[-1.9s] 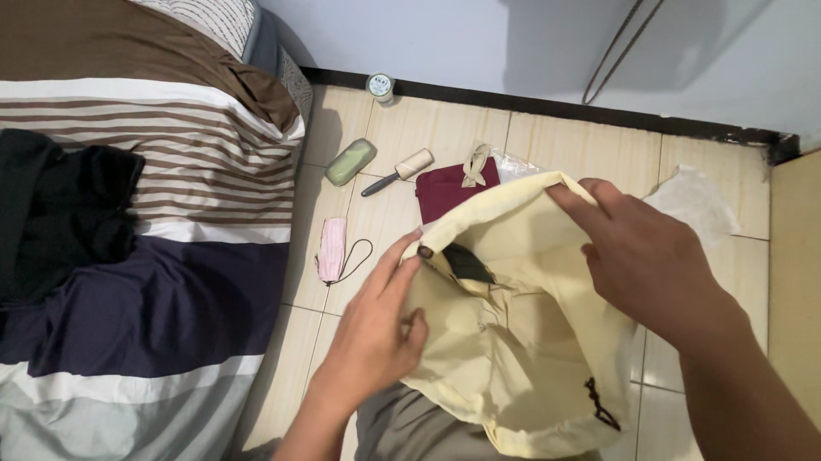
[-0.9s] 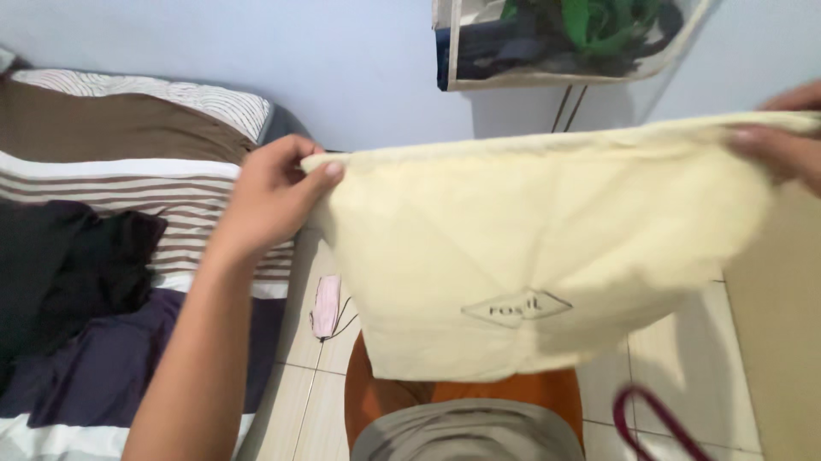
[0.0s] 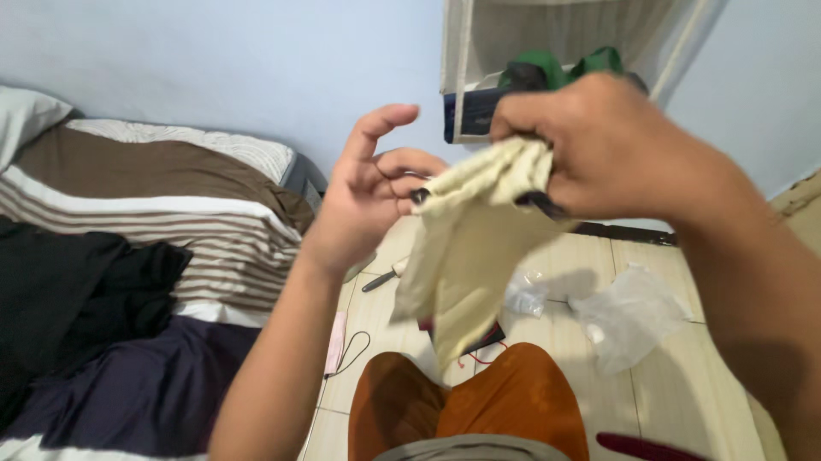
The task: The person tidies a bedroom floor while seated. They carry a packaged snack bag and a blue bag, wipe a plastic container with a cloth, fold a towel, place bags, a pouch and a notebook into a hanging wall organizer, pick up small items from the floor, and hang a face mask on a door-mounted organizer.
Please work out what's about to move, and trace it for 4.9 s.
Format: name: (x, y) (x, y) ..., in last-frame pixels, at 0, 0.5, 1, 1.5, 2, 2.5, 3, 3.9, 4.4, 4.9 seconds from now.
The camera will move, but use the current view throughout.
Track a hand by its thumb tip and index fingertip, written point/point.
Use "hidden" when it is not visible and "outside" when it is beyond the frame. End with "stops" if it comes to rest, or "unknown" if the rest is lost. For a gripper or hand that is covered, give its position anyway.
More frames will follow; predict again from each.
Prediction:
cream drawstring cloth bag: (475, 237) (496, 307) (487, 331) (666, 254) (802, 42) (700, 54) (572, 76) (542, 20) hidden hidden
maroon fabric tote bag: (430, 327) (430, 327) (430, 327) (430, 327) (430, 327) (430, 327) (430, 327) (430, 327) (430, 327) (465, 220)
left hand: (407, 189)/(391, 133) (457, 326)/(475, 306) (442, 307)/(479, 288) (499, 272)/(487, 238) (566, 75)/(552, 52) (479, 143)/(493, 87) (484, 153)/(485, 146) outside/(424, 11) (420, 254)/(421, 257) (423, 342)/(418, 334)
right hand: (511, 173)/(510, 141) (480, 196)/(488, 168) (523, 386)/(497, 352) (689, 291)/(700, 291) (755, 101)/(814, 49) (668, 109)/(698, 66) (615, 70)/(625, 37) (598, 63)/(593, 34) (536, 264)/(540, 254) (476, 293)/(484, 290)

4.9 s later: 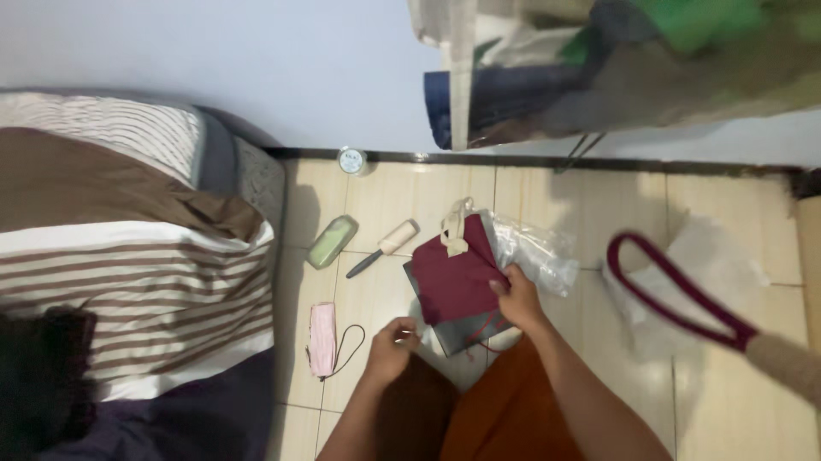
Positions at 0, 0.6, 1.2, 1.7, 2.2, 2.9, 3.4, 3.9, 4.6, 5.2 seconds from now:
maroon fabric tote bag: (457, 275) (511, 381) (575, 404) outside (588, 456) outside outside outside stops
black paper bag with red handles: (462, 332) (462, 332) (462, 332) (462, 332) (462, 332) (462, 332) (462, 332) (462, 332) (462, 332) (498, 327)
left hand: (423, 333)/(416, 318) (475, 358)/(468, 327) (512, 395)/(509, 342) outside (513, 441)/(522, 371) (633, 82)/outside (592, 68)/outside outside (392, 304)/(377, 280) (444, 314)/(443, 286)
right hand: (483, 272)/(493, 266) (549, 378)/(559, 335) (645, 431)/(660, 367) outside (649, 429)/(657, 407) outside outside outside (500, 296)/(528, 265) (560, 303)/(559, 274)

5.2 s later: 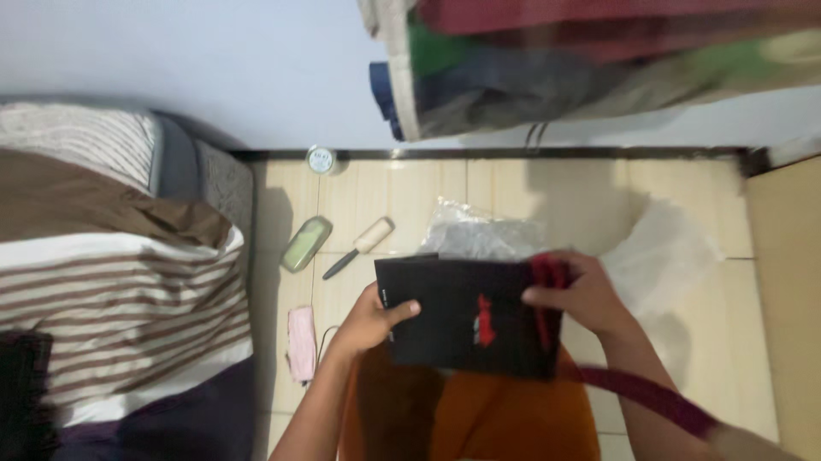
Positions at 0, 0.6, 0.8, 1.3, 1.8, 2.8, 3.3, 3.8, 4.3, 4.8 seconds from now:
black paper bag with red handles: (470, 316) (533, 338) (530, 351) (566, 391) (705, 411) outside outside outside outside hidden
left hand: (418, 307)/(417, 279) (424, 366)/(454, 317) (415, 365)/(440, 314) (451, 407)/(477, 364) (511, 397)/(558, 402) outside outside (379, 9)/outside (353, 15)/outside (483, 317)/(489, 299)
right hand: (529, 289)/(528, 261) (608, 299)/(576, 252) (624, 320)/(583, 261) (670, 328)/(668, 302) (817, 353)/(772, 341) outside outside outside outside (515, 274)/(527, 239)

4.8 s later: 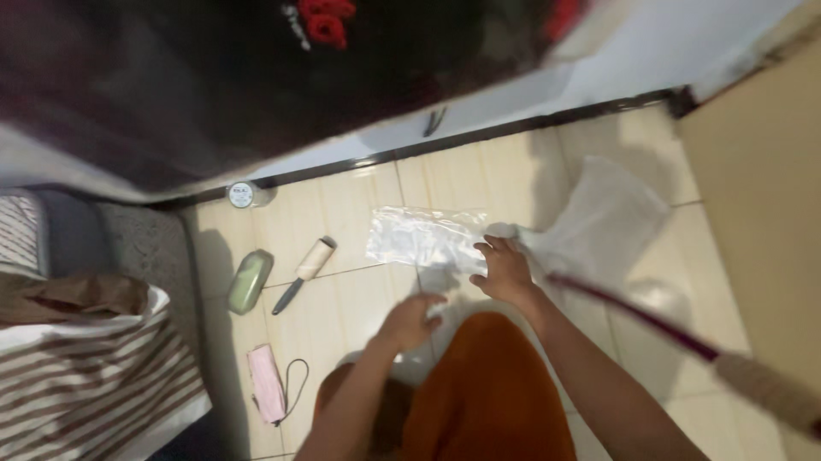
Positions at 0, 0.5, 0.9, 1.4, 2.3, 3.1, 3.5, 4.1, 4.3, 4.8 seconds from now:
clear plastic bag: (430, 238) (416, 252) (454, 283) outside outside outside outside outside outside (338, 8)
left hand: (441, 323)/(446, 302) (409, 333)/(398, 320) (431, 291)/(436, 285) (162, 200)/(151, 181) unknown
right hand: (466, 271)/(472, 233) (434, 270)/(441, 256) (469, 303)/(467, 265) (818, 15)/outside outside outside outside outside outside outside

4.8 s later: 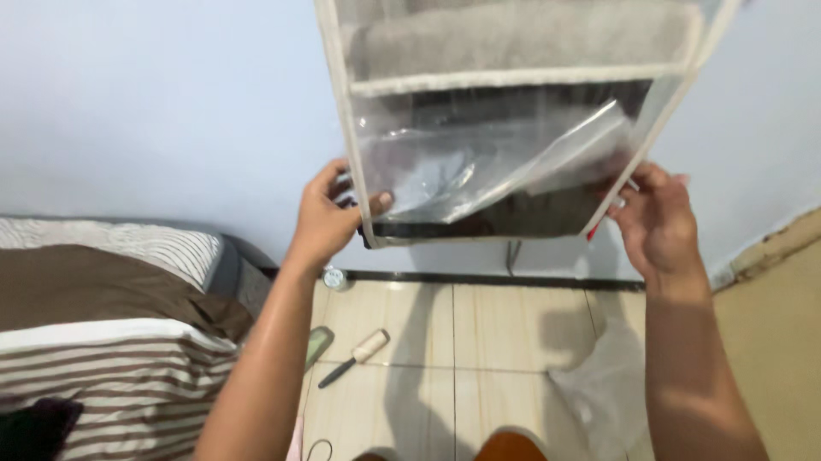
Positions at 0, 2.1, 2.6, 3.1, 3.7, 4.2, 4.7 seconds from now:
pink folded face mask with black straps: (296, 442) (296, 442) (296, 442) (296, 442) (319, 445) (329, 402) (437, 395)
lint roller with dark handle: (355, 356) (355, 356) (355, 356) (355, 356) (356, 358) (419, 375) (444, 459)

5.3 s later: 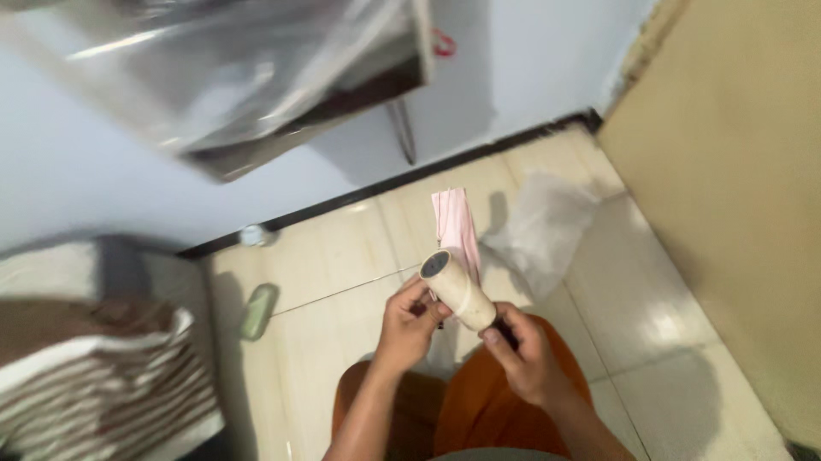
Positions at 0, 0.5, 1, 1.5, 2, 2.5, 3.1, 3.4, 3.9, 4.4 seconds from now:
pink folded face mask with black straps: (455, 234) (461, 298) (461, 298) (461, 298) (461, 298) (461, 298) (461, 298) (461, 298) (461, 298) (469, 307)
lint roller with dark handle: (472, 307) (608, 251) (658, 278) (619, 305) (587, 305) hidden hidden hidden hidden hidden
white plastic bag: (541, 233) (541, 233) (549, 251) (537, 271) (559, 301) (518, 298) (484, 286) (492, 253) (539, 191) (557, 160)
left hand: (449, 306)/(449, 280) (503, 249)/(500, 222) (559, 211)/(562, 200) (513, 286)/(519, 265) (540, 326)/(567, 285) (503, 275)/(506, 234) (491, 242)/(503, 227) (503, 213)/(504, 203) (480, 169)/(491, 152) (442, 315)/(446, 298)
right hand: (488, 330)/(484, 322) (601, 281)/(603, 273) (663, 325)/(671, 306) (655, 346)/(653, 326) (581, 311)/(586, 310) (594, 339)/(597, 302) (486, 267)/(495, 252) (506, 237)/(533, 214) (584, 164)/(575, 158) (505, 264)/(522, 234)

